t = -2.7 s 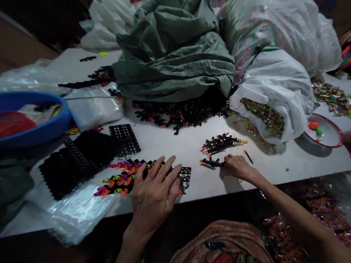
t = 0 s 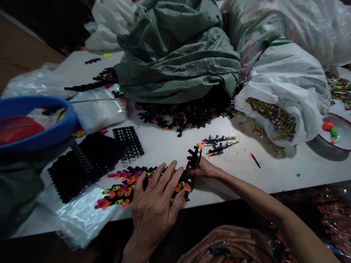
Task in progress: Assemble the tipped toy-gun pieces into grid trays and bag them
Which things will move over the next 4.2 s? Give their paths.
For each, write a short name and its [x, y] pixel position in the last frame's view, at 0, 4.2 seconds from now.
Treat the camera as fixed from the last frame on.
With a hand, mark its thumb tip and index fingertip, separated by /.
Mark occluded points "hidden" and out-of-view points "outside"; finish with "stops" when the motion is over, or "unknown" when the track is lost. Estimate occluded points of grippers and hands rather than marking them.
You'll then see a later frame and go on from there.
black grid tray of toy guns: [145, 186] [203, 177]
left hand: [182, 189]/[185, 168] [46, 197]/[54, 195]
right hand: [190, 174]/[190, 172] [240, 199]/[236, 191]

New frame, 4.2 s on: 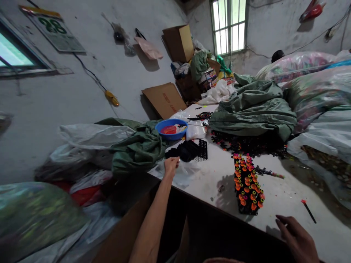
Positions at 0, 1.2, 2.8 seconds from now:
clear plastic bag: [178, 172] [207, 144] [244, 145]
right hand: [278, 220]/[275, 217] [238, 147]/[236, 147] [257, 148]/[255, 159]

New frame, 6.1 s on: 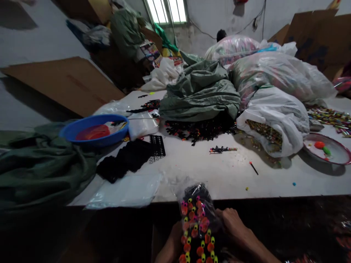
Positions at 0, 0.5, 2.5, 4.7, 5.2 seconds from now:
black grid tray of toy guns: hidden [200, 241] [201, 217] [200, 155] [197, 160]
clear plastic bag: hidden [194, 205] [200, 205] [200, 159] [199, 165]

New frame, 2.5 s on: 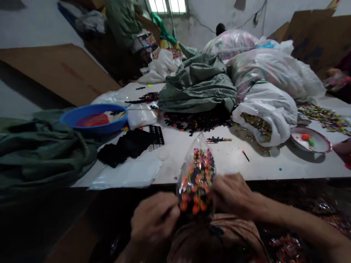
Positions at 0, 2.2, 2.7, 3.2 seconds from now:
black grid tray of toy guns: [197, 184] [197, 141] [194, 145] [196, 149]
clear plastic bag: [197, 177] [197, 144] [196, 149] [199, 152]
left hand: [176, 201]/[182, 202] [202, 165]/[202, 162] [209, 180]/[212, 173] [210, 181]/[213, 176]
right hand: [213, 191]/[213, 194] [232, 176]/[235, 175] unknown

